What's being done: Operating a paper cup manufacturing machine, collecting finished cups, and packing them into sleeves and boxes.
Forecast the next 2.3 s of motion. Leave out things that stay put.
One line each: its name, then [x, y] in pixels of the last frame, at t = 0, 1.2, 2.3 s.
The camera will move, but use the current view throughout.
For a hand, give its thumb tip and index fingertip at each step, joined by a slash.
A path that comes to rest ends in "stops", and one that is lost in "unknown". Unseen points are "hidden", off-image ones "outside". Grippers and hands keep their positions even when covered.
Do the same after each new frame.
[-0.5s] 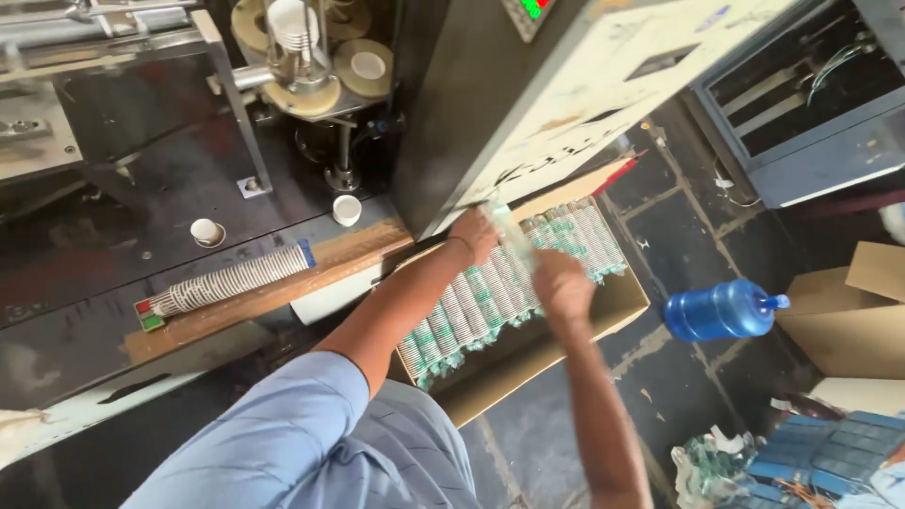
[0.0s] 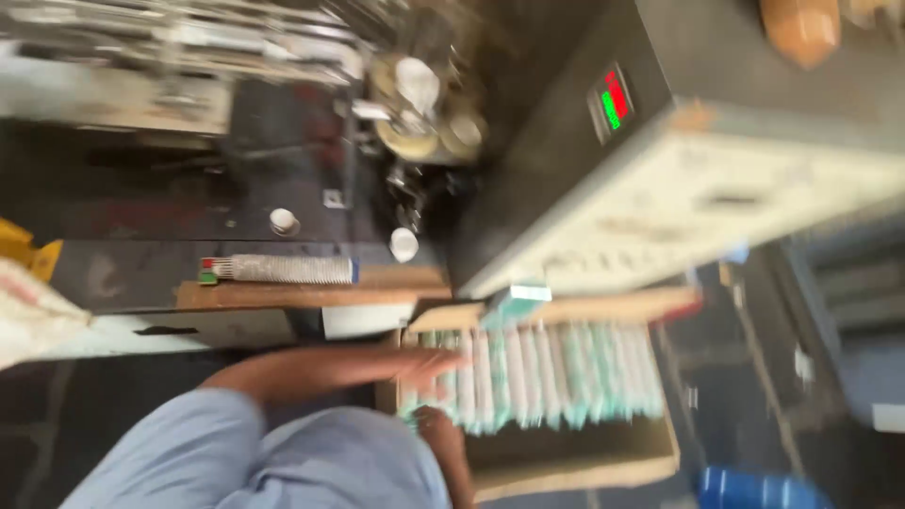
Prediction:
clear plastic sleeve with green print: [413, 410] [236, 345] [280, 276]
left hand: [450, 390]/[475, 353] [236, 288]/[247, 277] [262, 272]/[257, 238]
right hand: [430, 419]/[428, 412] [219, 323]/[219, 318] [269, 289]/[279, 249]

